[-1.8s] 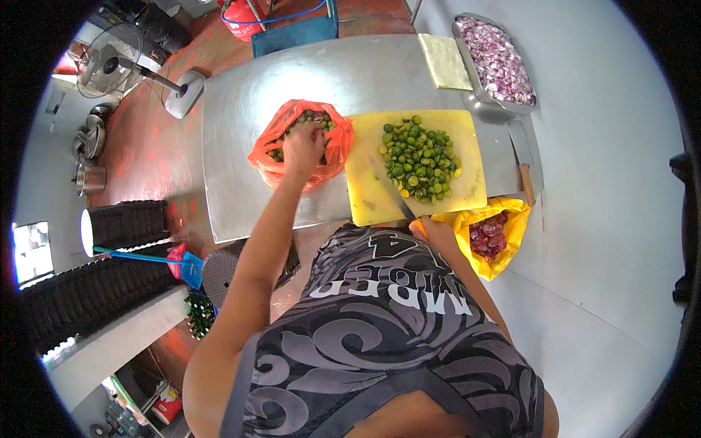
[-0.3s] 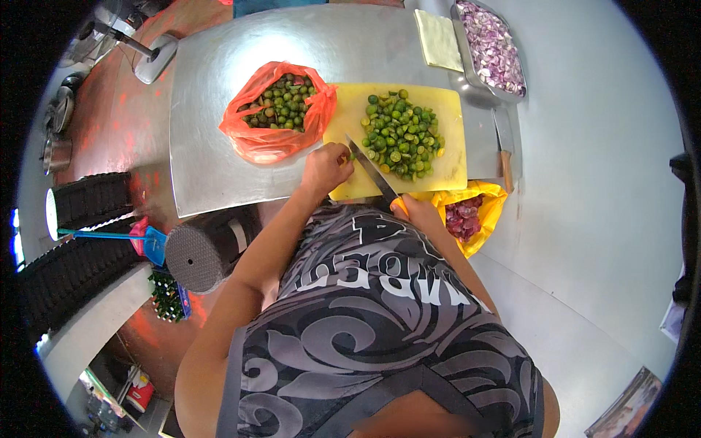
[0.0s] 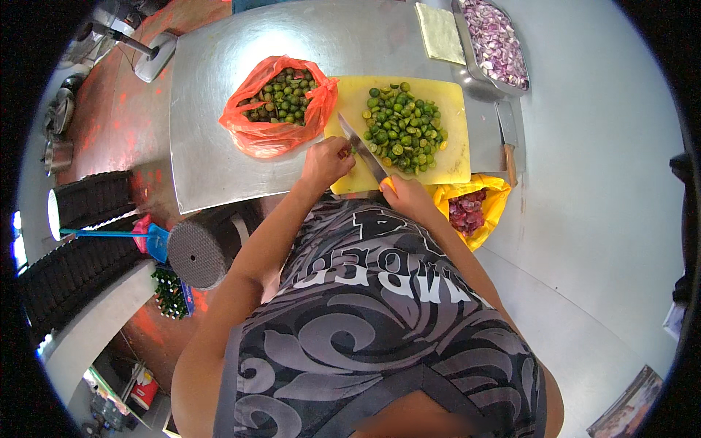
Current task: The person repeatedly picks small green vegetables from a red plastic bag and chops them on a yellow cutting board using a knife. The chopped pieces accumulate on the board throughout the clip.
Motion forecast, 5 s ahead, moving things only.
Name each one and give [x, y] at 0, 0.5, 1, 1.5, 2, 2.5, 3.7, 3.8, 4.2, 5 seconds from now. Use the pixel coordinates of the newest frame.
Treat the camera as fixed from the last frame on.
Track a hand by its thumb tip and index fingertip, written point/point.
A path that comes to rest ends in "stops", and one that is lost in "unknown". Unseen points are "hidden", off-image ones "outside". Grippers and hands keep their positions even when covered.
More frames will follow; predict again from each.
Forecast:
orange-handled kitchen knife: [368, 158] [374, 179] [369, 182] [374, 175] [379, 170] [370, 159] [378, 172] [377, 172] [379, 166] [381, 164]
small green calamansi: hidden hidden hidden [328, 127] [355, 151] [356, 152] hidden hidden hidden hidden
left hand: [349, 156]/[347, 149] [350, 155]/[348, 146] [287, 107]/[289, 98] [324, 132]/[325, 122] [355, 157]/[351, 148] [355, 158]/[352, 150] [268, 101]/[268, 97] [267, 103]/[266, 96] [262, 95]/[264, 85] [280, 96]/[279, 100]
right hand: [383, 186]/[391, 185] [385, 206]/[396, 203] [386, 203]/[395, 199] [388, 201]/[397, 197] [393, 199]/[405, 197] [385, 189]/[396, 188] [394, 198]/[402, 197] [396, 198]/[403, 196] [396, 190]/[405, 187] [393, 189]/[399, 185]

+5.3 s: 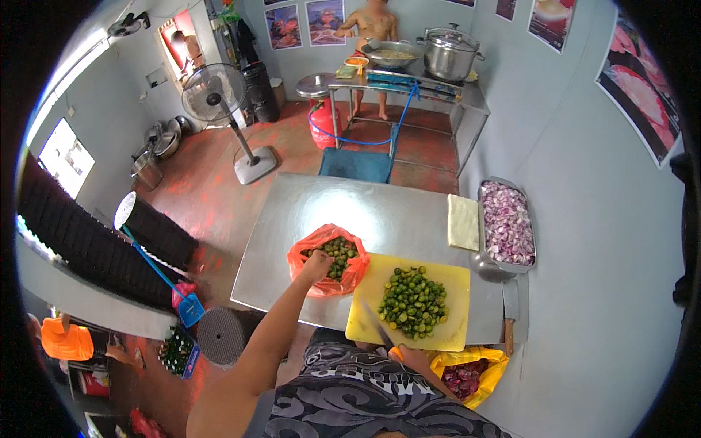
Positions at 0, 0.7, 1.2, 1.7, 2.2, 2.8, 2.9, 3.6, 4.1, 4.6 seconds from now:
orange-handled kitchen knife: [383, 334] [393, 329] [391, 326] [387, 319] [383, 317] [376, 301] [378, 303] [389, 334] [387, 325] [373, 327]
small green calamansi: hidden [356, 303] [372, 312] [376, 313] [373, 315] [376, 315] [374, 318] [370, 310] hidden hidden
left hand: [332, 260]/[327, 257] [360, 306]/[362, 301] [372, 317]/[374, 308] [376, 319]/[375, 311] [374, 322]/[375, 312] [375, 323]/[374, 314] [372, 323]/[371, 313] [368, 314]/[369, 306] [329, 258]/[332, 255] [349, 253]/[347, 246]
right hand: [389, 354]/[400, 351] [398, 351]/[409, 351] [394, 348]/[405, 349] [391, 342]/[401, 342] [388, 340]/[398, 340] [380, 323]/[388, 323] [383, 330]/[391, 331] [395, 358]/[404, 355] [392, 346]/[401, 347] [384, 350]/[394, 350]

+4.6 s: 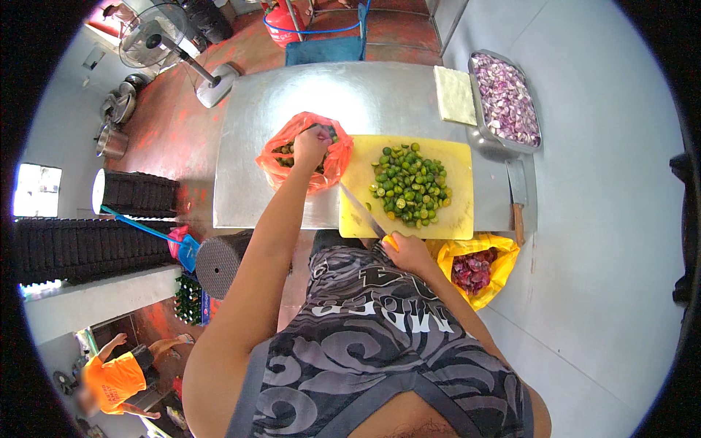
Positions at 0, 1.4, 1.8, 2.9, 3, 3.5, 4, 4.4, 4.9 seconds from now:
orange-handled kitchen knife: [369, 219] [374, 226] [381, 223] [382, 213] [380, 211] [372, 208] [393, 215] [392, 214] [371, 224]
small green calamansi: hidden [307, 144] [317, 155] [365, 205] [365, 205] [366, 207] [368, 196] hidden hidden
left hand: [328, 141]/[326, 134] [309, 148]/[306, 141] [311, 158]/[315, 150] [366, 209]/[363, 202] [367, 210]/[364, 203] [368, 213]/[365, 206] [331, 170]/[328, 165] [279, 190]/[262, 154] [285, 170]/[281, 163]
right hand: [385, 244]/[396, 243] [390, 247]/[401, 243] [394, 244]/[405, 242] [395, 240]/[406, 238] [392, 238]/[403, 236] [383, 235]/[394, 234] [402, 246]/[412, 244] [405, 239]/[414, 237] [389, 244]/[399, 241]

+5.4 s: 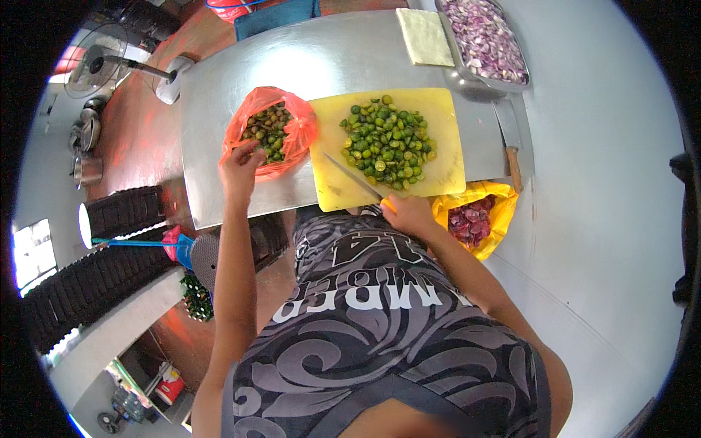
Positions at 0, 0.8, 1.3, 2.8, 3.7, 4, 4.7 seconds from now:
orange-handled kitchen knife: [363, 185] [379, 170] [374, 185] [362, 192] [364, 186] [378, 174] [375, 176]
small green calamansi: [259, 149] [340, 173] [350, 169] [345, 154] hidden hidden hidden
small green calamansi: hidden hidden hidden hidden hidden [301, 161] [346, 169]
left hand: [260, 152]/[257, 143] [342, 180]/[338, 168] [351, 175]/[345, 168] [238, 152]/[239, 146] [255, 150]/[247, 142] [295, 160]/[294, 152] [340, 166]/[347, 162]
right hand: [384, 206]/[395, 201] [404, 195]/[414, 191] [394, 211]/[406, 206] [384, 213]/[395, 206] [384, 209]/[394, 199] [391, 199]/[403, 195] [389, 199]/[402, 199]

